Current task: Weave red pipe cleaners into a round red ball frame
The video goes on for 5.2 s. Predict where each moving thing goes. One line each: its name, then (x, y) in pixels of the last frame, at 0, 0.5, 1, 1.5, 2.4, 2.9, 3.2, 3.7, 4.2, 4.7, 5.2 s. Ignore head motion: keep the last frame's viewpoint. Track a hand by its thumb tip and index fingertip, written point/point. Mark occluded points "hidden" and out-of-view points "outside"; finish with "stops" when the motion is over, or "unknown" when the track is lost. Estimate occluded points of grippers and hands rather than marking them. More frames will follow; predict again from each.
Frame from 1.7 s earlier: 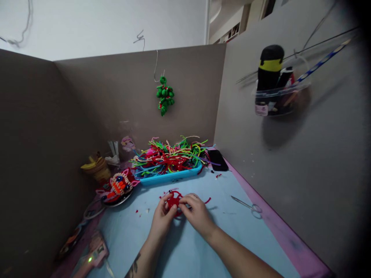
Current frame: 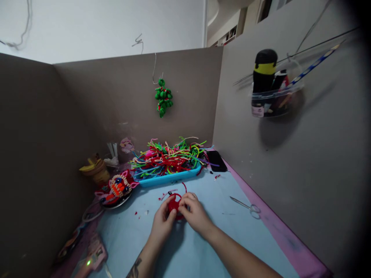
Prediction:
red pipe cleaner ball frame: (175, 207) (171, 203) (173, 206) (171, 203) (178, 211) (179, 199) (177, 203) (176, 206) stops
left hand: (177, 208)/(174, 198) (172, 204)/(168, 195) (175, 208)/(172, 197) (167, 200)/(166, 193) (179, 211)/(179, 201) (173, 205)/(175, 204) (171, 204)/(171, 205) (172, 203)/(174, 211) (173, 207)/(173, 214) (170, 202)/(171, 204) (174, 206)/(173, 210)
right hand: (181, 206)/(179, 210) (181, 208)/(177, 205) (189, 194)/(188, 199) (182, 203)/(180, 201) (179, 206)/(184, 212) (185, 195)/(189, 203) (181, 200)/(185, 207) (180, 207)/(181, 212) stops

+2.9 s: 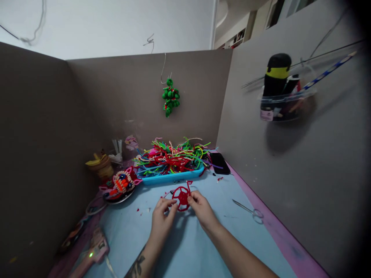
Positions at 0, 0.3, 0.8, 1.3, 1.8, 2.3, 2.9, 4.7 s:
red pipe cleaner ball frame: (181, 198) (179, 202) (178, 205) (178, 205) (178, 204) (177, 206) (178, 205) (179, 198)
left hand: (175, 204)/(177, 203) (173, 203)/(174, 204) (175, 202)/(176, 210) (175, 205)/(175, 213) (173, 200)/(173, 203) (177, 205)/(175, 209) (173, 201)/(173, 204) (179, 205)/(169, 192)
right hand: (187, 195)/(191, 203) (184, 199)/(187, 207) (183, 207)/(183, 211) (183, 208)/(182, 211) (183, 205)/(185, 210) (183, 208)/(185, 211) (182, 204)/(187, 209) (184, 197)/(183, 203)

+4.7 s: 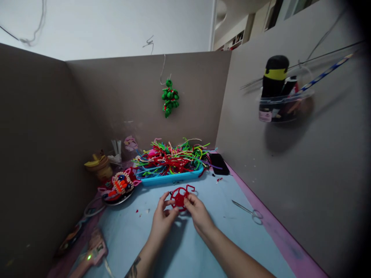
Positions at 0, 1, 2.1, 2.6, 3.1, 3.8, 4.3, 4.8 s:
red pipe cleaner ball frame: (179, 199) (180, 204) (177, 206) (174, 200) (175, 200) (174, 201) (171, 203) (174, 206)
left hand: (179, 206)/(169, 192) (180, 209)/(180, 202) (182, 211)/(178, 202) (176, 205)/(175, 199) (177, 205)/(175, 200) (177, 206)/(174, 199) (172, 202)/(167, 197) (175, 205)/(172, 199)
right hand: (184, 197)/(183, 204) (181, 200)/(187, 208) (184, 202)/(185, 204) (181, 207)/(181, 209) (180, 208)/(182, 212) (181, 205)/(181, 209) (194, 193)/(193, 189) (190, 197)/(190, 201)

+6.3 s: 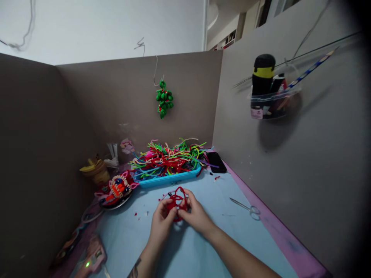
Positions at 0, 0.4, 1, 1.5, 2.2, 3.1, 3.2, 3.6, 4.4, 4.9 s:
right hand: (179, 212)/(179, 192) (179, 205)/(180, 196) (181, 212)/(175, 213) (180, 214)/(176, 218) (180, 211)/(175, 213) (182, 203)/(178, 201) (182, 204)/(178, 200) (183, 204)/(180, 206) (183, 209)/(180, 211) (181, 213)/(176, 206)

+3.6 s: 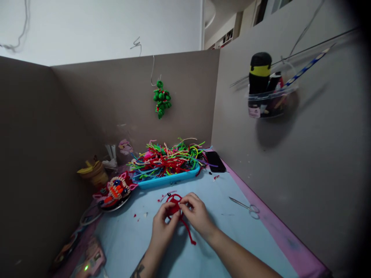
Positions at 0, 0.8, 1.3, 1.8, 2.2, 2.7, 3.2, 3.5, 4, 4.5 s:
left hand: (178, 212)/(176, 206) (177, 212)/(174, 206) (173, 206)/(168, 202) (175, 208)/(170, 208) (176, 208)/(172, 204) (173, 207)/(170, 201) (173, 207)/(171, 201) (175, 209)/(173, 202) (175, 209)/(174, 201) (174, 209)/(170, 198)
right hand: (182, 204)/(179, 206) (182, 209)/(180, 212) (181, 214)/(175, 206) (179, 209)/(180, 211) (184, 196)/(185, 196) (180, 208)/(180, 212) (180, 206)/(181, 206) (179, 206)/(180, 202) (179, 206)/(182, 209) (180, 204)/(183, 205)

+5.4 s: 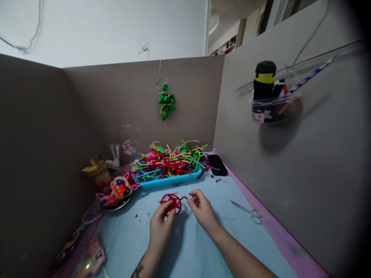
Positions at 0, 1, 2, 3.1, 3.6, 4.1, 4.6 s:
right hand: (188, 200)/(188, 197) (185, 201)/(187, 201) (178, 218)/(178, 205) (186, 207)/(187, 205) (174, 237)/(172, 245) (183, 207)/(181, 208) (181, 207)/(179, 210)

